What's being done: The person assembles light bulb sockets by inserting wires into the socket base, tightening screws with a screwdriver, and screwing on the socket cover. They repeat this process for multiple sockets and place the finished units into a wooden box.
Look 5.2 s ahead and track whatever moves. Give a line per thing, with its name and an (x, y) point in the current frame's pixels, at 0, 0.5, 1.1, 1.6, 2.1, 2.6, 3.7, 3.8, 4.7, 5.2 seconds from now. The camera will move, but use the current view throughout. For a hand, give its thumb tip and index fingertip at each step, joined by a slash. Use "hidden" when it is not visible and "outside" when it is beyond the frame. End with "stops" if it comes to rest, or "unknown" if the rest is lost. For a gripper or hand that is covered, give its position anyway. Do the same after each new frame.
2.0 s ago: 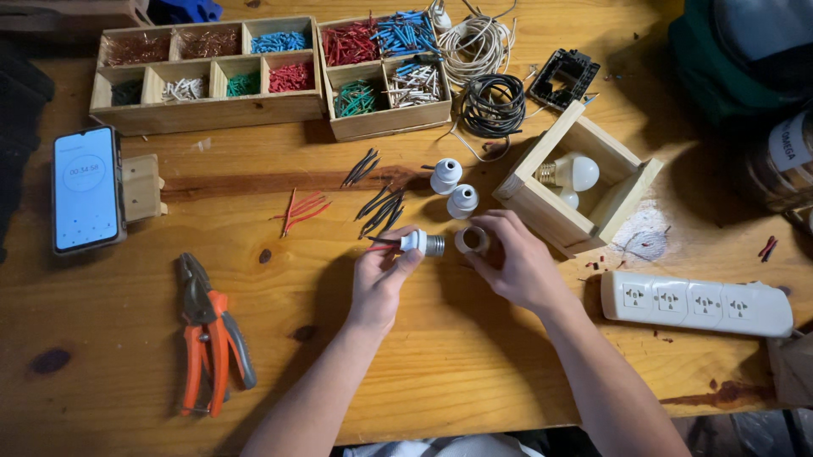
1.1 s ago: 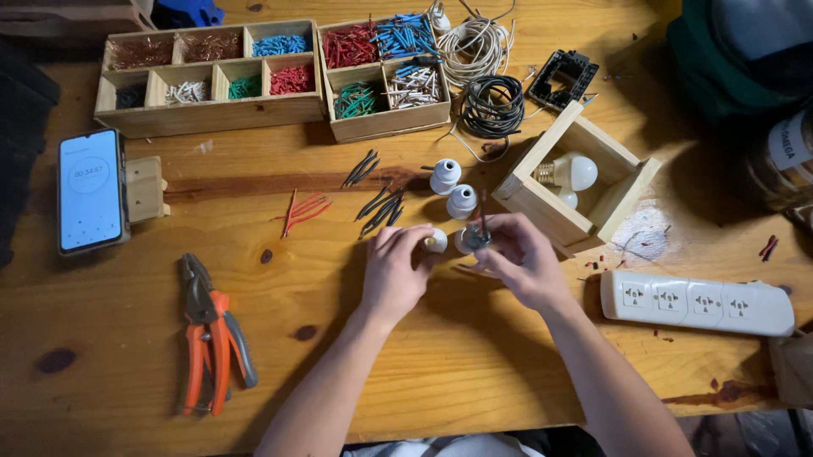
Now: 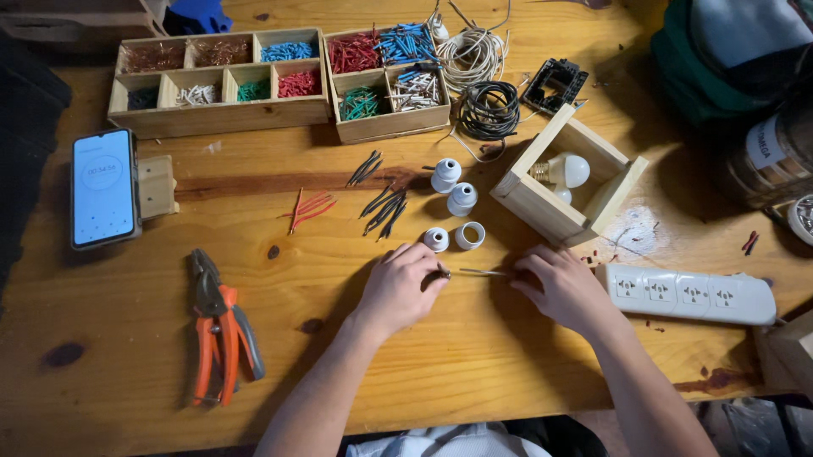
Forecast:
red-handled screwdriver: (508, 274) (502, 277) (499, 278) (497, 274) (498, 270) (507, 274) (507, 274) (507, 274) (498, 266) (492, 270)
left hand: (443, 282)/(442, 275) (443, 281)/(441, 276) (445, 281)/(445, 275) (445, 280)/(446, 274) (446, 280)/(447, 273) (440, 285)/(437, 275) (399, 244)/(395, 240) (396, 244)/(384, 228) (434, 284)/(440, 263) (439, 281)/(439, 270)
right hand: (511, 288)/(517, 267) (506, 284)/(508, 271) (490, 281)/(492, 277) (485, 278)/(488, 278) (483, 278)/(486, 273) (436, 277)/(437, 264) (496, 228)/(490, 218) (509, 229)/(504, 220) (501, 278)/(492, 267) (490, 281)/(485, 270)

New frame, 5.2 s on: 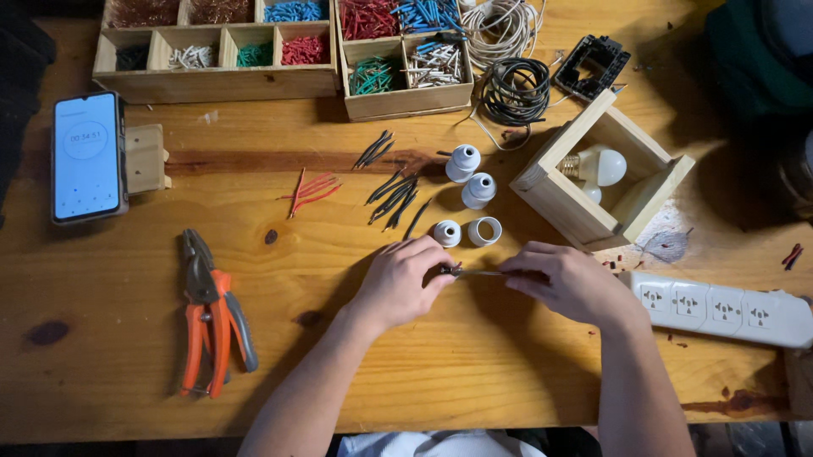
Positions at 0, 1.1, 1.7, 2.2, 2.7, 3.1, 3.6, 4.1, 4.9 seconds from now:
threaded metal socket core: (448, 270) (450, 270) (452, 270) (453, 269) (457, 269) (471, 270) stops
red-handled screwdriver: (511, 273) (511, 274) (512, 272) (511, 265) (531, 274) stops
short red wire: hidden hidden hidden hidden hidden (455, 269) (452, 263) (319, 182) (323, 197)
left hand: (451, 279)/(451, 267) (453, 276)/(457, 266) (454, 276)/(457, 266) (453, 277)/(457, 266) (454, 279)/(456, 272) (465, 272)/(465, 272) (468, 268)/(461, 271) (319, 199)/(311, 196) (304, 200)/(300, 198)
right hand: (506, 283)/(501, 270) (504, 280)/(510, 281) (497, 281)/(503, 284) (500, 272)/(507, 267) (461, 287)/(464, 270) (462, 291)/(478, 273) (458, 282)/(462, 261) (463, 281)/(469, 263) (469, 281)/(476, 262)

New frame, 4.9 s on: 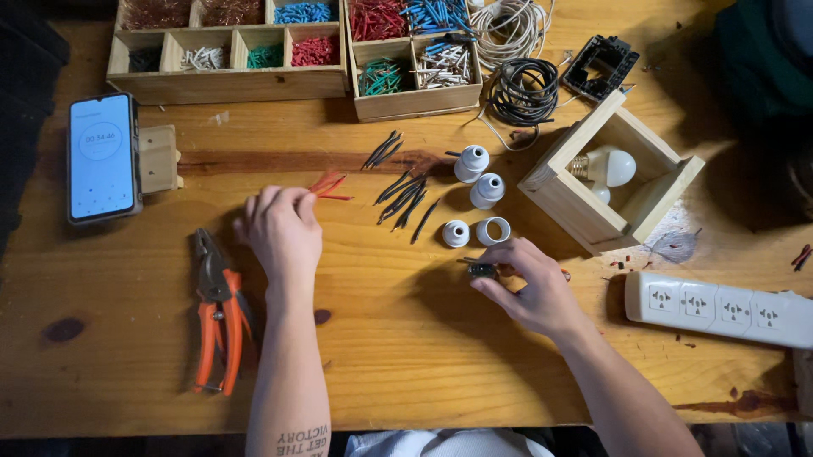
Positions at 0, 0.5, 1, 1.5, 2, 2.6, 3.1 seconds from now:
white socket cap: (456, 234) (456, 234) (456, 234) (457, 242) (482, 257) (452, 278) (458, 279)
threaded metal socket core: (481, 269) (472, 272) (455, 259) (433, 235) (461, 266) (441, 243) (445, 251)
left hand: (311, 201)/(307, 198) (365, 204)/(359, 202) (459, 275)/(456, 248) (435, 246)/(429, 217) (472, 279)/(465, 252) (447, 258)/(437, 228) (445, 263)/(449, 241)
right hand: (475, 281)/(482, 262) (471, 285)/(474, 267) (479, 260)/(482, 250) (456, 264)/(470, 246) (489, 273)/(488, 243) (456, 296)/(463, 279) (518, 286)/(523, 263)

